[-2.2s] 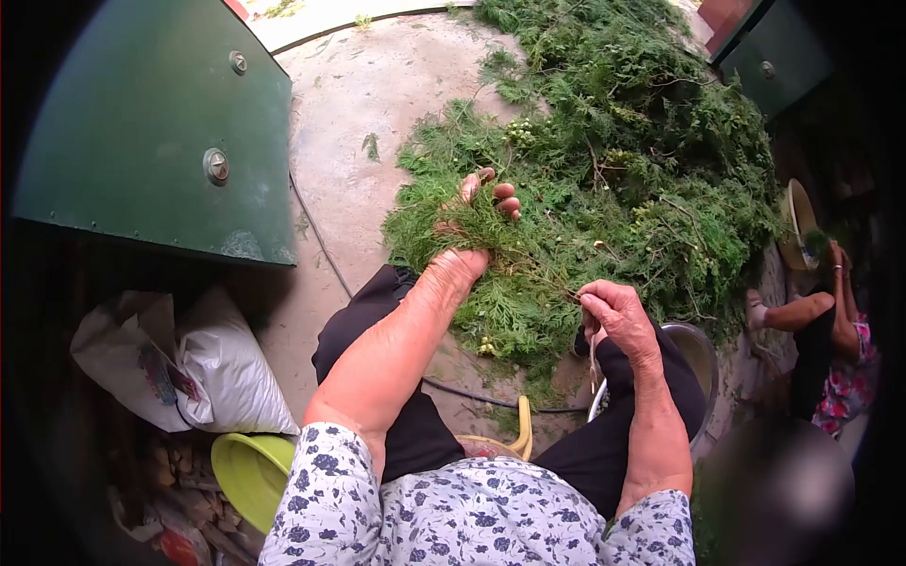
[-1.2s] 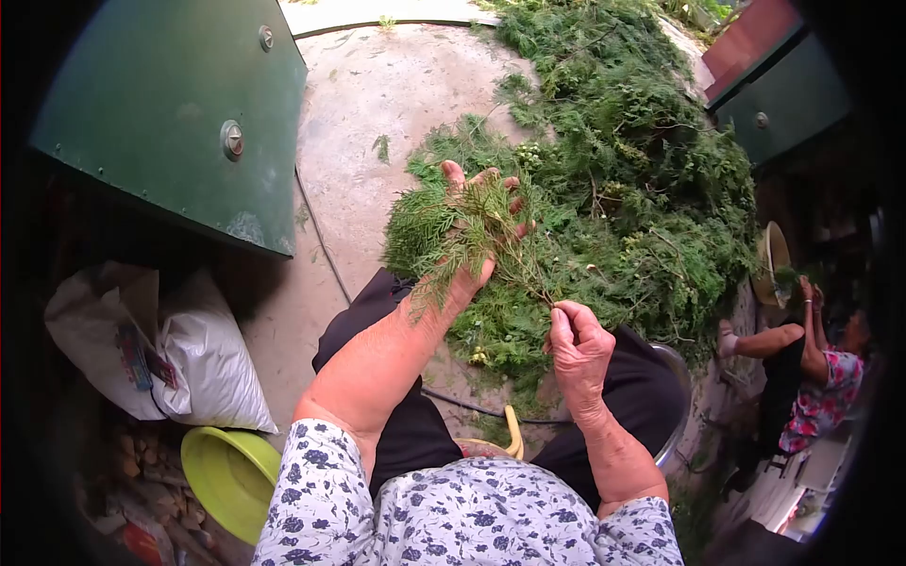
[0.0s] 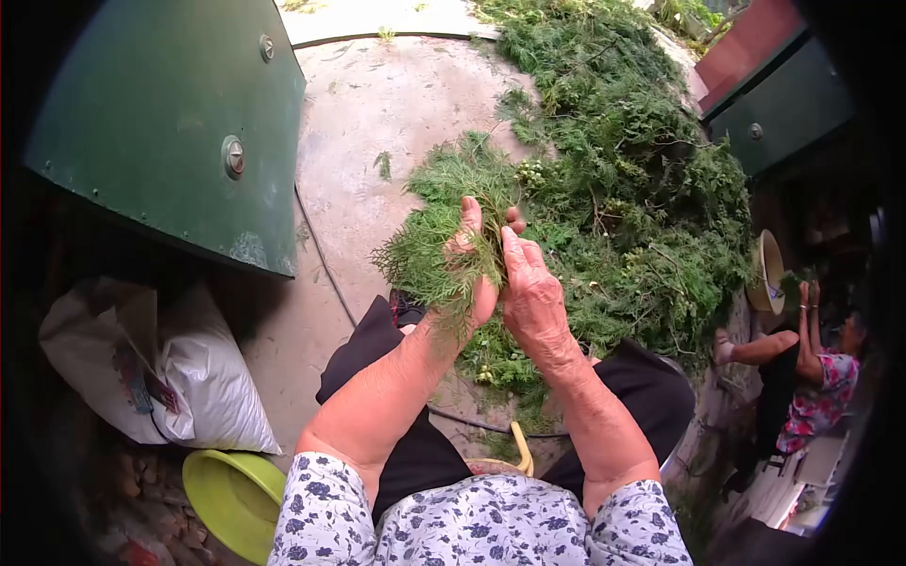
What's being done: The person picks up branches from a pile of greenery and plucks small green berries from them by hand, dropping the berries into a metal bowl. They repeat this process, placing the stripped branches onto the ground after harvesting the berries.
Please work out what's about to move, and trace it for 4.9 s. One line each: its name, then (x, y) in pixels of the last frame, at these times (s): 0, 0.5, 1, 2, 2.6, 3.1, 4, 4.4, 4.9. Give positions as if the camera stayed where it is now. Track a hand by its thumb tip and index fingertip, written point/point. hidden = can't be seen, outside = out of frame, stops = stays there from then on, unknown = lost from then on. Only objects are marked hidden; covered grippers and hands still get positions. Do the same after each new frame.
feathery cypress branch: (450, 248) (496, 390) hidden hidden hidden hidden hidden hidden hidden
handful of loose greenery: hidden hidden (539, 384) (539, 384) (539, 384) (532, 380) (525, 365) (505, 343) (573, 262)
left hand: (469, 201)/(508, 212) (439, 185)/(439, 180) (438, 169)/(440, 168) (533, 191)/(535, 191) (537, 196)/(539, 197) (536, 199)/(539, 201) (542, 197)/(542, 198) (539, 189)/(536, 191) (527, 193)/(531, 193)
right hand: (509, 282)/(510, 229) (511, 410)/(518, 403) (669, 58)/(654, 55) (559, 340)/(558, 337) (555, 357)/(551, 352) (536, 365)/(538, 365) (542, 352)/(544, 370) (517, 337)/(514, 339) (563, 272)/(563, 263)

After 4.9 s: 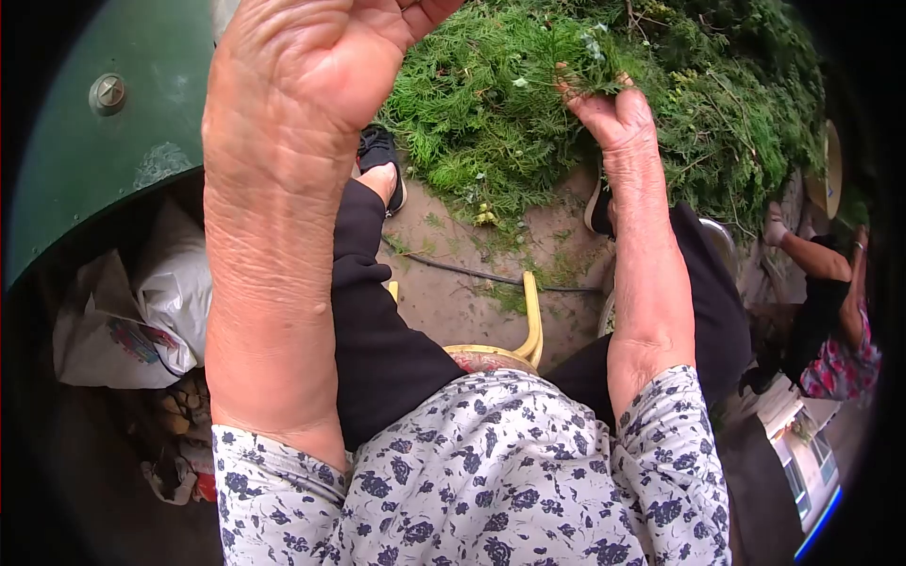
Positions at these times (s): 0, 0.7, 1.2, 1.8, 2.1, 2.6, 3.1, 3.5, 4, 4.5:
handful of loose greenery: (586, 59) (478, 63) (478, 63) hidden hidden hidden hidden hidden hidden hidden
small green sprig: hidden hidden hidden (522, 77) (552, 20) (656, 18) (689, 52) (652, 29) outside outside
small green berries: hidden hidden hidden hidden hidden hidden hidden (718, 24) (733, 38) hidden
left hand: outside outside outside outside outside (663, 13)/(651, 28) (681, 42)/(664, 38) outside/(646, 3) outside outside
right hand: (581, 82)/(580, 69) (484, 177)/(506, 178) (484, 157)/(491, 161) (523, 69)/(529, 62) (576, 30)/(567, 27) (724, 25)/outside (725, 32)/(704, 27) (749, 24)/outside (753, 43)/(726, 12) (585, 83)/(575, 84)

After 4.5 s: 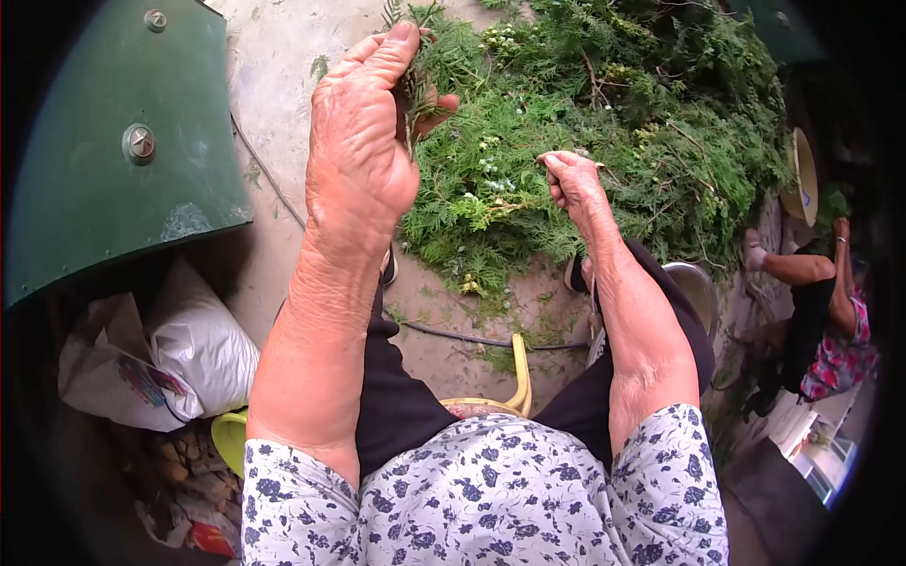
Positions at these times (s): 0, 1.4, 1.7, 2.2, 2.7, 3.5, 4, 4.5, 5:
small green sprig: (422, 74) (362, 87) (359, 89) (369, 88) (478, 127) (510, 119) (528, 118) (479, 105) (481, 97)
cypress sprig with blue-green berries: (495, 191) (474, 190) (468, 206) (467, 207) (502, 145) (567, 192) (581, 207) (556, 192) (562, 174)
small green berries: hidden hidden hidden hidden hidden (598, 129) (604, 137) (672, 119) hidden
left hand: (401, 24)/(415, 37) (373, 45)/(392, 52) (367, 47)/(390, 45) (381, 48)/(397, 51) (506, 98)/(501, 95) (562, 112)/(557, 105) (588, 122)/(590, 136) (531, 68)/(539, 108) (534, 55)/(544, 82)
right hand: (548, 160)/(540, 162) (478, 198)/(476, 197) (471, 215)/(478, 205) (470, 192)/(474, 199) (509, 120)/(502, 120) (606, 80)/(581, 96) (607, 85)/(587, 110) (702, 80)/(672, 85) (611, 109)/(607, 117)

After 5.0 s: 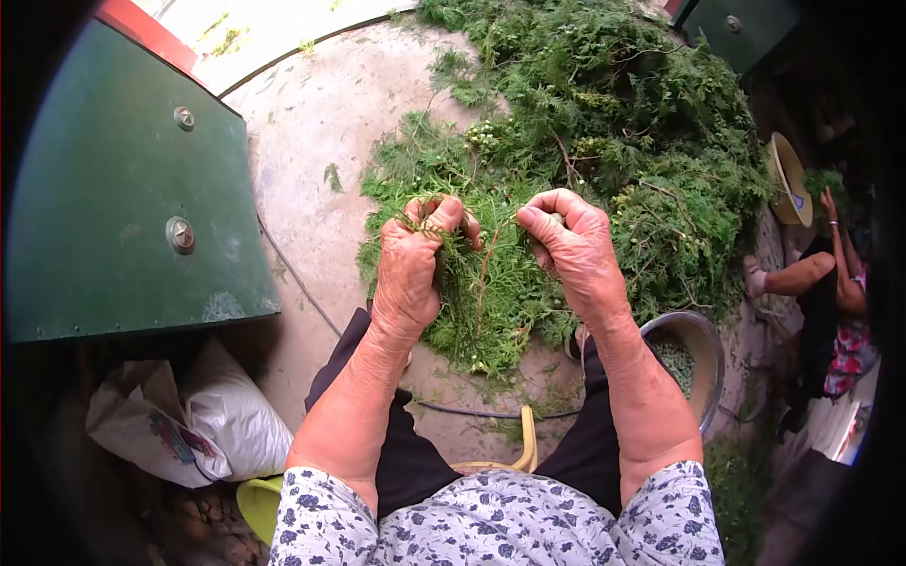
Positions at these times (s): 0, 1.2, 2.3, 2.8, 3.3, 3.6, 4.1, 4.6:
small green sprig: (422, 231) (463, 233) hidden hidden hidden hidden hidden hidden
cypress sprig with blue-green berries: (474, 276) (503, 266) (432, 227) (428, 273) (369, 260) (338, 251) (335, 253) (375, 220)
cypress branch with berry cluster: hidden hidden hidden hidden hidden (471, 315) (501, 306) (514, 283)
left hand: (451, 194)/(466, 209) (510, 235)/(505, 224) (391, 177)/(405, 177) (376, 195)/(383, 202) (306, 198)/(310, 209) (289, 196)/(298, 202) (292, 195)/(300, 203) (396, 206)/(404, 198)
right hand: (522, 213)/(525, 218) (537, 224)/(530, 220) (695, 367)/(693, 360) (583, 281)/(581, 278) (498, 323)/(494, 323) (473, 283)/(472, 273) (509, 269)/(506, 268) (553, 225)/(548, 216)

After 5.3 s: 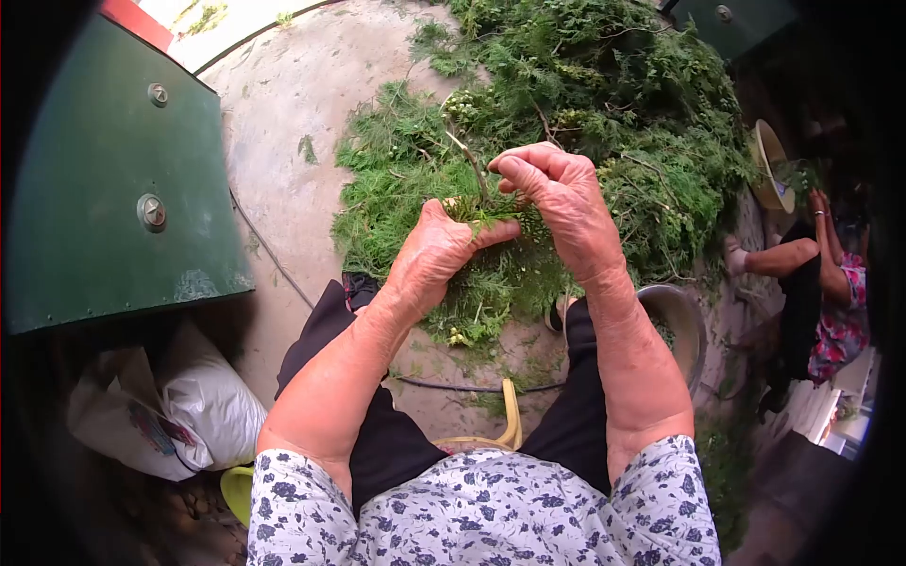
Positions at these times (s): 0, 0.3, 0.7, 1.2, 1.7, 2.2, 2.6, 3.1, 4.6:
cypress branch with berry cluster: (503, 233) (484, 206) (481, 200) (486, 206) (470, 197) (484, 205) (473, 203) (477, 199) (455, 196)
left hand: (517, 221)/(506, 211) (467, 178)/(468, 175) (473, 166)/(472, 165) (462, 175)/(460, 180) (422, 163)/(433, 166) (450, 173)/(460, 177) (431, 164)/(439, 174) (439, 155)/(444, 169) (407, 150)/(419, 181)
right hand: (500, 170)/(493, 171) (543, 169)/(540, 186) (518, 188)/(518, 185) (532, 184)/(529, 187) (573, 144)/(550, 150) (565, 153)/(558, 159) (616, 138)/(599, 142) (527, 184)/(529, 174) (482, 222)/(484, 198)

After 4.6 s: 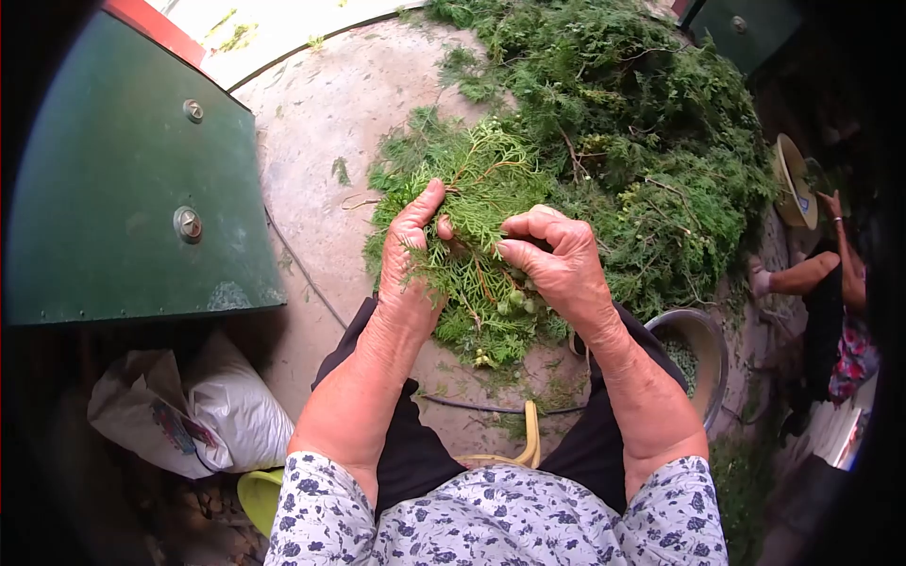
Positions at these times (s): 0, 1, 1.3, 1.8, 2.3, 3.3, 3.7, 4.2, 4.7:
cypress branch with berry cluster: (478, 226) (468, 219) (472, 220) (444, 211) (462, 218) (457, 220) (468, 218) (475, 224) (443, 243)
small green berries: hidden hidden hidden hidden (531, 234) hidden hidden hidden (583, 207)
left hand: (434, 183)/(445, 212) (411, 184)/(436, 185) (417, 188)/(437, 183) (385, 196)/(393, 163) (399, 186)/(417, 170) (378, 176)/(389, 227) (393, 181)/(416, 202) (413, 186)/(430, 202) (422, 202)/(428, 204)
right hand: (503, 251)/(505, 229) (520, 232)/(518, 222) (541, 217)/(536, 235) (556, 217)/(544, 214) (544, 222)/(532, 238) (514, 251)/(498, 219) (525, 232)/(515, 222) (537, 235)/(524, 231) (596, 188)/(580, 177)

